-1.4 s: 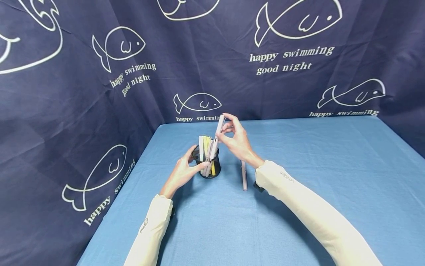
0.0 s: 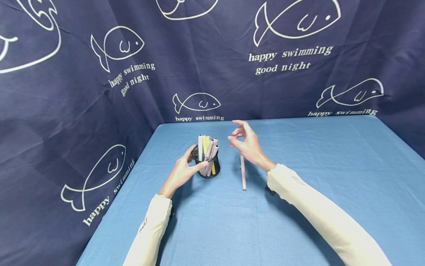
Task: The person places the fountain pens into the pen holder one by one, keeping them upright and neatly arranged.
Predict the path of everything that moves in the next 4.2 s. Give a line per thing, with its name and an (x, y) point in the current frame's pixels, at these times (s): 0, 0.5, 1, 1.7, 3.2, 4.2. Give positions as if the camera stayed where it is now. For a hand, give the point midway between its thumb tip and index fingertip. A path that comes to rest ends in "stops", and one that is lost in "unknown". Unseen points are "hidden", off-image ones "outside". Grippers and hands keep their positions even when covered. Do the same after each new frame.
right hand: (234, 130) (240, 133) (245, 137) (248, 146) (249, 157) (246, 160)

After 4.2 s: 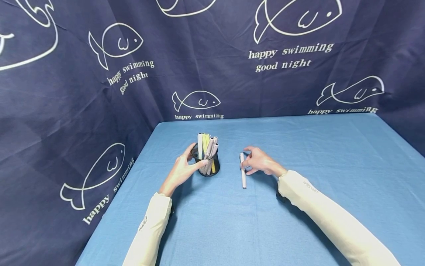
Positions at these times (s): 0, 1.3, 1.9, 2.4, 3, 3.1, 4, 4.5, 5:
pale lavender fountain pen: (243, 171) (243, 171) (244, 171) (245, 170) (244, 167) (244, 166) (242, 156) (241, 153) (239, 151)
right hand: (246, 158) (245, 160) (247, 161) (246, 160) (247, 155) (247, 154) (246, 144) (245, 141) (242, 138)

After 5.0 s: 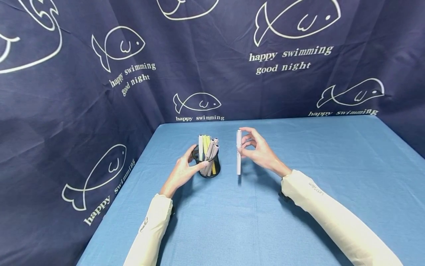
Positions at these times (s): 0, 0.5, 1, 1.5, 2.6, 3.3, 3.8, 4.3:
pale lavender fountain pen: (239, 152) (236, 150) (231, 148) (226, 145) (215, 141) (213, 139) (212, 138) hidden
right hand: (243, 140) (240, 137) (235, 134) (230, 133) (220, 128) stops

